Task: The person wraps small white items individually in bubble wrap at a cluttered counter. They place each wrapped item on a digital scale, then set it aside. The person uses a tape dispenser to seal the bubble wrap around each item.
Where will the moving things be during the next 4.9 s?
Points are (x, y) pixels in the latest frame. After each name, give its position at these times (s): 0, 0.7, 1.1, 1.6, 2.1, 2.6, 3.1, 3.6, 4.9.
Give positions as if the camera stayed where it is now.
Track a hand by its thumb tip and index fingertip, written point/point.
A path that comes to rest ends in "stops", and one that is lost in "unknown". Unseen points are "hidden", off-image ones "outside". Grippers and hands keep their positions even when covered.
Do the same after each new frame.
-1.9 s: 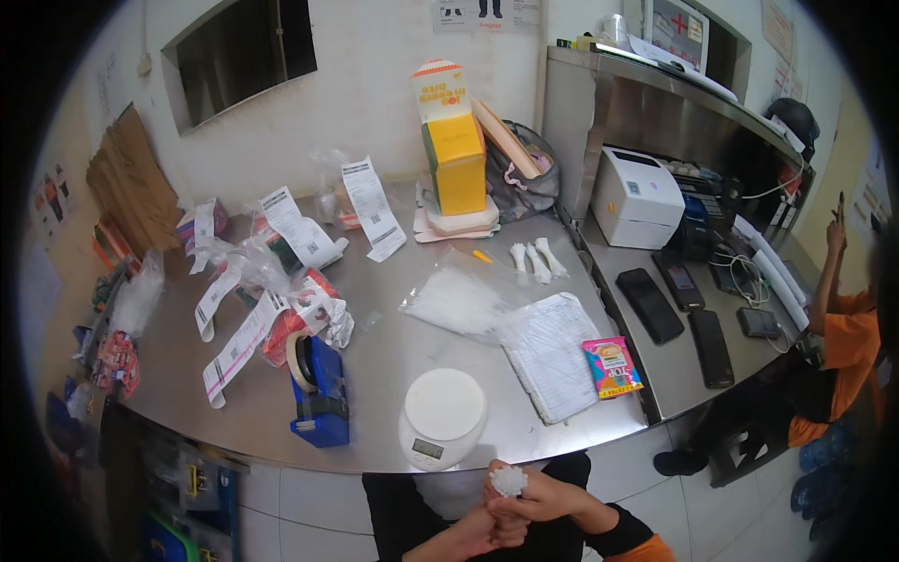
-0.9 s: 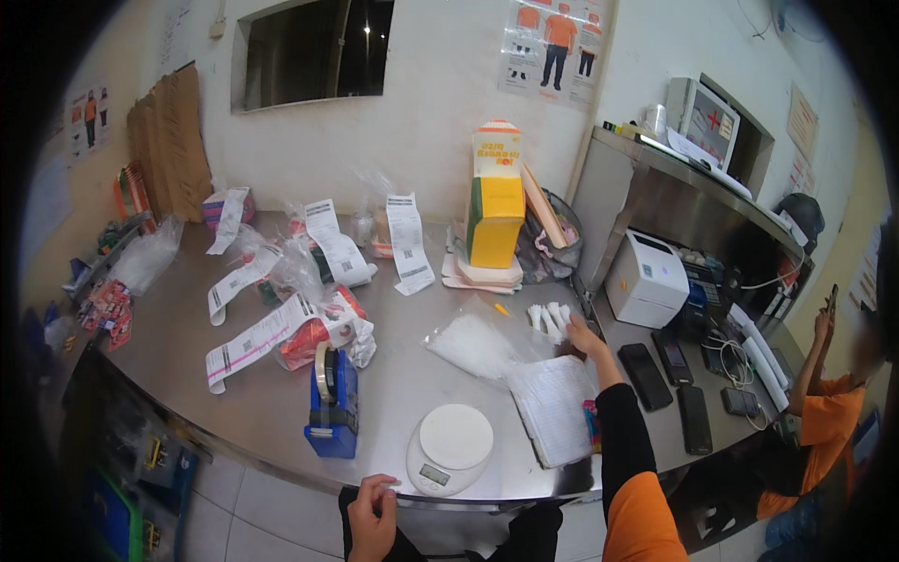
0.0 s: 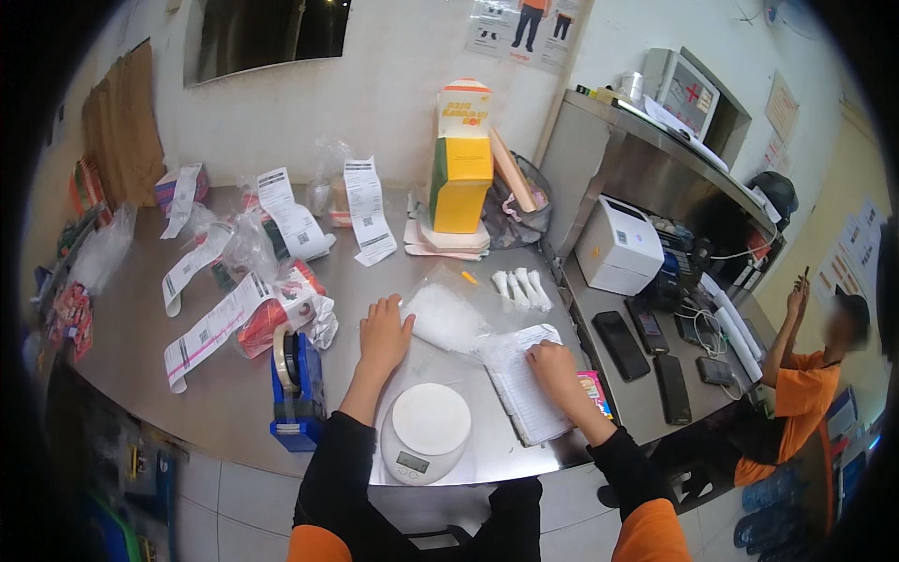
loose bunch of white sticks: hidden hidden hidden hidden hidden (538, 335) (576, 324) (551, 322) (573, 331)
left hand: (410, 319)/(399, 300) (406, 330)/(404, 312) (404, 326)/(407, 313) (409, 325)/(408, 315) (410, 324)/(409, 315) (410, 326)/(406, 308) (495, 385)/(493, 366) (524, 361)/(521, 365) (499, 351)/(510, 347)
right hand: (529, 359)/(535, 354) (498, 325)/(492, 319) (464, 297)/(463, 291) (461, 299)/(463, 284) (479, 309)/(481, 308) (528, 326)/(528, 334) (568, 321)/(560, 324) (551, 313)/(538, 314) (577, 319)/(564, 316)

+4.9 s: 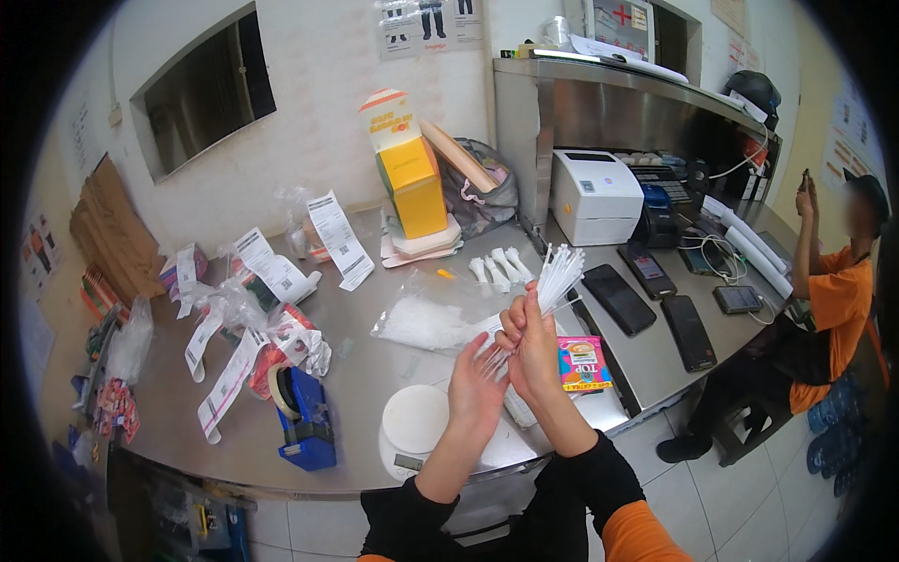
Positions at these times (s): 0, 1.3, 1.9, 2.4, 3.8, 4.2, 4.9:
loose bunch of white sticks: (538, 302) (466, 329) (485, 325) (443, 425) (473, 355) (458, 383) (470, 451)
left hand: (467, 341)/(485, 333) (424, 336)/(451, 310) (440, 363)/(468, 343) (424, 354)/(473, 345) (406, 364)/(409, 369) (436, 401)/(427, 360) (420, 429)/(453, 404)
right hand: (533, 290)/(519, 290) (452, 346)/(465, 362) (441, 324)/(451, 343) (424, 455)/(446, 463) (445, 365)/(462, 369) (430, 383)/(431, 389) (490, 391)/(485, 413)

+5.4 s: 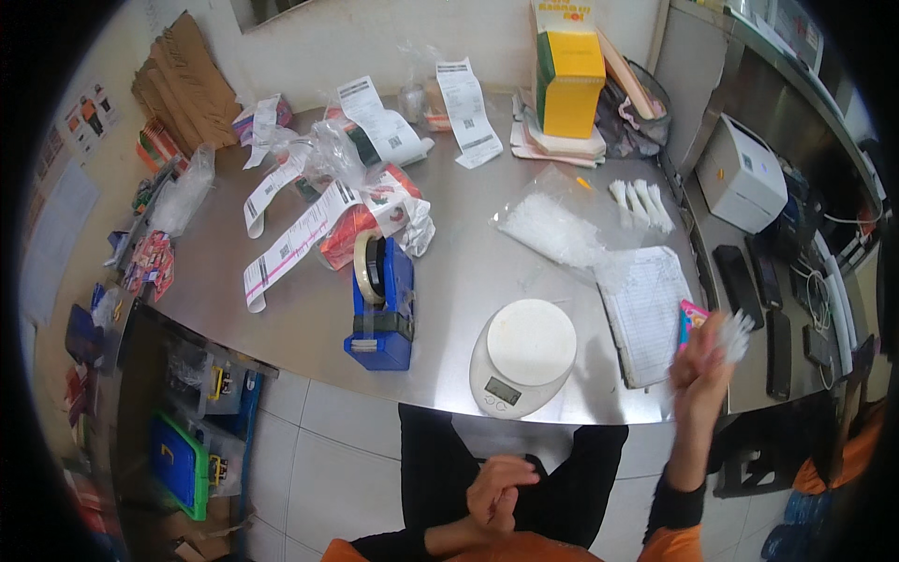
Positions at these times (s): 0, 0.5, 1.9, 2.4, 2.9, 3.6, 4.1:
loose bunch of white sticks: (722, 343) (512, 333) (531, 339) stops
left hand: (516, 484)/(528, 467) (512, 421)/(478, 394) (458, 413)/(433, 389) (437, 356)/(433, 339) (442, 356)/(441, 343) stops
right hand: (703, 350)/(686, 338) (501, 351)/(526, 322) (649, 300)/(651, 280) (623, 255)/(617, 243) (597, 233)/(599, 230) (625, 249)/(621, 245) (680, 275)/(678, 282)

